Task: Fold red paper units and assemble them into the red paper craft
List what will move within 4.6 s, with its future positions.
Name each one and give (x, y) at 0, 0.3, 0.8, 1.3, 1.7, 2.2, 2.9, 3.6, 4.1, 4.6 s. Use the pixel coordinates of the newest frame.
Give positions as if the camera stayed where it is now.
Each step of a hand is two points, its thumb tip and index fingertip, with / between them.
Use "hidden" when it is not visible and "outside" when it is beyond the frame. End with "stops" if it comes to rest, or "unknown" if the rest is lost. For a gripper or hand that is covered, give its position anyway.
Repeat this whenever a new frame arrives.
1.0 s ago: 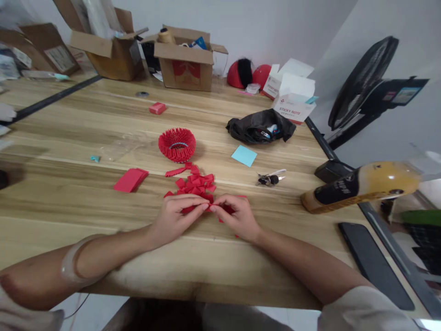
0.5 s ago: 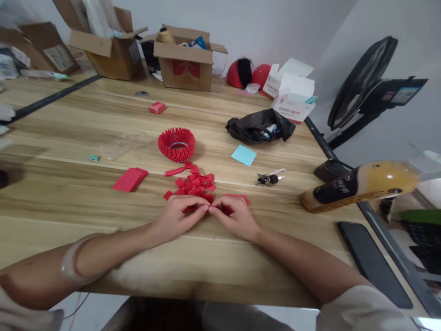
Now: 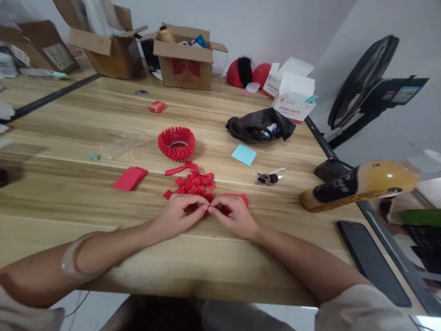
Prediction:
left hand: (207, 207)/(210, 212) (207, 207)/(210, 212) (208, 207)/(210, 211) (208, 207)/(210, 211) (207, 205)/(210, 208) (204, 201)/(208, 201) (204, 201)/(210, 199) (205, 204)/(210, 192) (204, 203)/(208, 199) (206, 204)/(210, 204)

